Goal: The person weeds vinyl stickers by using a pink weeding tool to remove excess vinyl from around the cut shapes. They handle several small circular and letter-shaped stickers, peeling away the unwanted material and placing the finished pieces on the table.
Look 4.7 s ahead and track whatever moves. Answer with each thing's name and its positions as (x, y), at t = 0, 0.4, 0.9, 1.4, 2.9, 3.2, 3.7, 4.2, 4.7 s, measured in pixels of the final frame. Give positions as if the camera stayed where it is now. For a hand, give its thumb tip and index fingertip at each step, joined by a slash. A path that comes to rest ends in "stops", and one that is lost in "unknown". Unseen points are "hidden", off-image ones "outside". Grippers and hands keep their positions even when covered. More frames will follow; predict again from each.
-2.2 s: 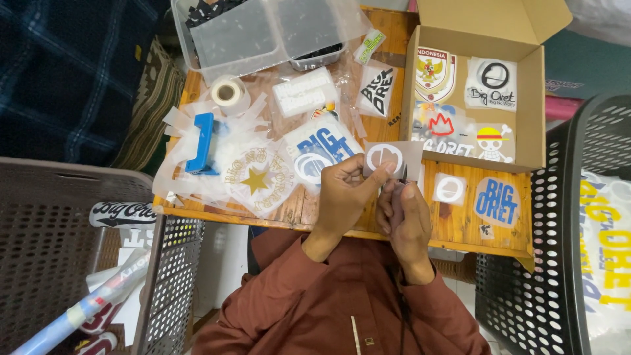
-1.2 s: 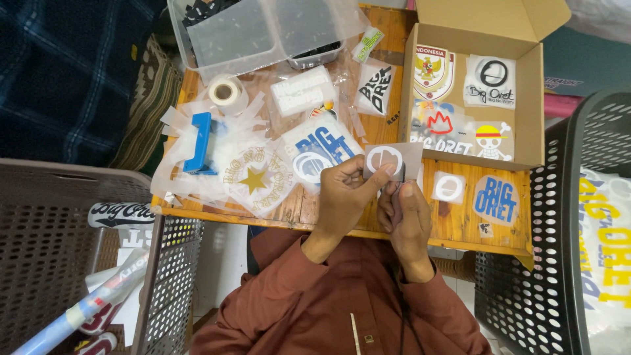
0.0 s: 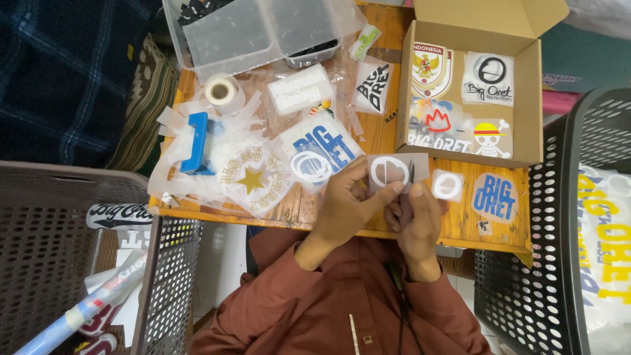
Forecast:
pink snips (weeding tool): (405, 200) (408, 196) (413, 198) (420, 197) (427, 200) (427, 200) (444, 197) (430, 190) (360, 150)
white circle logo sticker: (389, 173) (388, 172) (390, 188) (386, 203) (401, 218) (399, 217) (380, 204) (382, 213) (378, 219)
left hand: (403, 185)/(399, 176) (394, 180)/(408, 142) (387, 200)/(410, 180) (391, 199)/(403, 176) (405, 216)/(410, 192) (404, 218)/(409, 187) (380, 204)/(381, 169) (383, 212)/(388, 182) (379, 216)/(375, 187)
right hand: (420, 188)/(401, 198) (416, 187)/(398, 200) (415, 191)/(403, 211) (421, 195)/(407, 215) (416, 201)/(403, 207) (413, 200)/(404, 210) (427, 198)/(416, 197) (401, 192)/(408, 185) (338, 160)/(343, 151)

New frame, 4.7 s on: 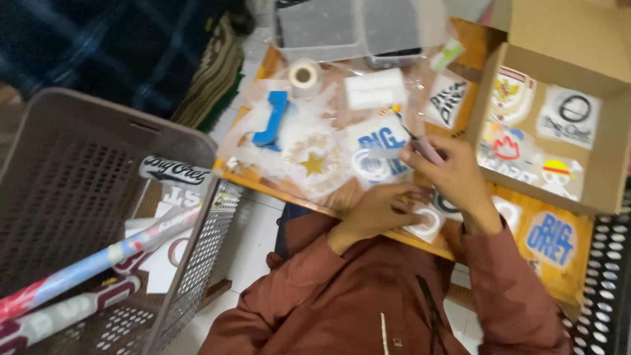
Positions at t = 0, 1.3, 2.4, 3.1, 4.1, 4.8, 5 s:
pink snips (weeding tool): (425, 148) (502, 188) (569, 228) (559, 240) (501, 202) (534, 208) (552, 212)
white circle logo sticker: (425, 222) (431, 204) (384, 214) (369, 166) (431, 178) (448, 191) (467, 186)
left hand: (428, 218)/(428, 190) (444, 199)/(435, 169) (414, 207)/(411, 207) (385, 180)/(382, 133) (429, 189)/(424, 154) (450, 187)/(452, 170) (449, 193)/(454, 168)
right hand: (399, 154)/(406, 147) (448, 202)/(468, 195) (530, 214)/(549, 234) (531, 218)/(539, 234) (452, 190)/(471, 203) (475, 196)/(502, 208) (497, 197)/(520, 211)

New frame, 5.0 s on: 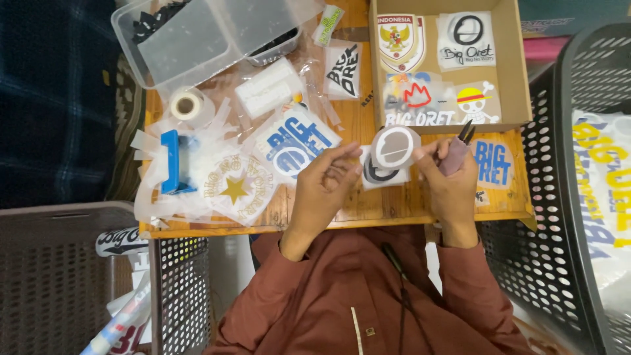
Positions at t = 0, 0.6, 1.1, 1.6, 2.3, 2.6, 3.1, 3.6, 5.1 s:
pink snips (weeding tool): (456, 153) (419, 170) (427, 172) (429, 175) (305, 206) (302, 198) (319, 193) stops
white circle logo sticker: (393, 148) (382, 166) (380, 164) (380, 164) (380, 164) (380, 164) (374, 168) (375, 165) (335, 174)
white circle logo sticker: (291, 161) (291, 161) (291, 161) (294, 168) (283, 164) (287, 164) (318, 175) (325, 159) (347, 170)
left hand: (361, 170)/(357, 144) (377, 187)/(369, 158) (369, 188)/(363, 159) (305, 190)/(297, 175) (279, 177)/(280, 181) (286, 182)/(287, 183) (318, 192)/(313, 179) (316, 174)/(292, 137) (330, 188)/(324, 159)
right hand: (416, 152)/(440, 158) (398, 172)/(415, 175) (402, 170)/(420, 173) (410, 165)/(424, 174) (321, 210)/(312, 190) (316, 208)/(313, 189) (377, 191)/(378, 167) (386, 179)/(383, 176) (428, 173)/(435, 144)

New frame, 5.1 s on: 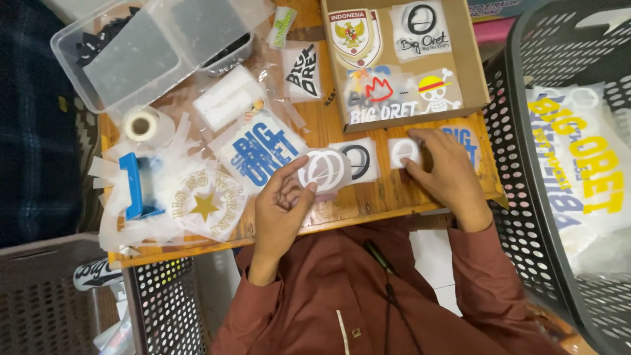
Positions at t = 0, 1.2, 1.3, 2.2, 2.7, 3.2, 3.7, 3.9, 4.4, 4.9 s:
white circle logo sticker: (326, 169) (374, 161) (387, 162) (385, 162) (381, 160) (388, 166) (403, 175) (417, 174) (414, 171) (407, 156)
small square white logo sticker: (404, 153) (394, 171) (404, 170) (420, 173) (411, 179) (405, 176) hidden hidden hidden hidden
left hand: (311, 189)/(301, 160) (358, 173)/(368, 146) (368, 172)/(379, 148) (375, 174)/(377, 134) (373, 175)/(370, 132) (381, 183)/(384, 141) (393, 186)/(410, 170) (400, 185)/(418, 172) (399, 186)/(411, 154) (282, 183)/(277, 162)
right hand: (407, 162)/(410, 133) (390, 177)/(391, 167) (400, 176)/(402, 166) (417, 178)/(422, 166) (413, 183)/(414, 174) (406, 181)/(408, 170) (413, 181)/(419, 174) (420, 184)/(435, 162) (425, 177)/(423, 167) (418, 156)/(424, 147)

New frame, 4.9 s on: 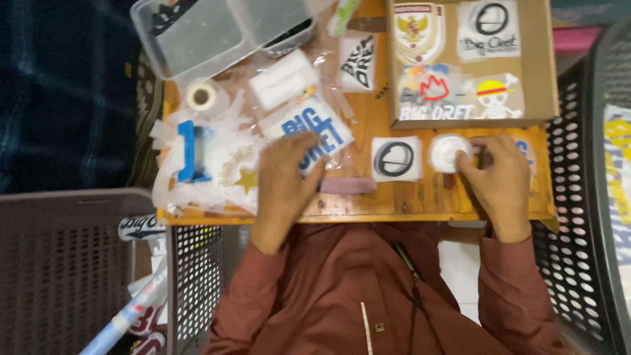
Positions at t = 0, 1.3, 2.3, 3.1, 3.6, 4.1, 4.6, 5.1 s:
large blue BIG ORET sticker: (311, 133) (315, 136) (343, 132) (218, 132) (213, 146) (213, 162) (208, 162) (269, 145)
small blue BIG ORET sticker: hidden hidden hidden (289, 140) (289, 140) (281, 140) (283, 131) (403, 95)
left hand: (323, 160)/(321, 139) (313, 154)/(295, 108) (302, 139)/(293, 108) (210, 137)/(208, 133) (208, 159)/(206, 152) (209, 170)/(192, 156) (208, 171)/(192, 154) (260, 160)/(258, 164)
right hand: (463, 154)/(471, 147) (460, 166)/(465, 159) (379, 135)/(382, 123) (344, 192)/(337, 175) (321, 159)/(314, 145) (296, 148)/(281, 118) (295, 132)/(297, 112) (431, 107)/(420, 105)

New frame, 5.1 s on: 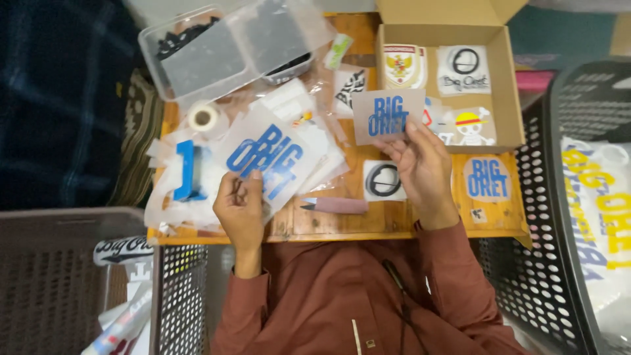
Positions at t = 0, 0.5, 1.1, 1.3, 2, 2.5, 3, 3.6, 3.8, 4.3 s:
pink snips (weeding tool): (335, 205) (335, 205) (335, 205) (338, 200) (388, 216) (390, 204) stops
large blue BIG ORET sticker: (265, 160) (296, 144) stops
small blue BIG ORET sticker: (388, 116) (409, 128) (355, 150) (347, 149) (335, 141) (371, 149) (374, 157) stops
left hand: (254, 175)/(251, 178) (287, 158)/(247, 126) (347, 155)/(339, 144) (339, 160)/(332, 146) (328, 149)/(315, 120) (356, 160)/(365, 142) (365, 171)/(369, 153) (367, 171)/(370, 152) (368, 171)/(369, 151) (374, 174)/(374, 152)
right hand: (413, 128)/(403, 127) (431, 144)/(410, 130) (362, 186)/(364, 170) (346, 212)/(338, 191) (379, 220)/(377, 194) (402, 196)/(374, 184) (404, 187)/(374, 188) (402, 187)/(377, 190) stops

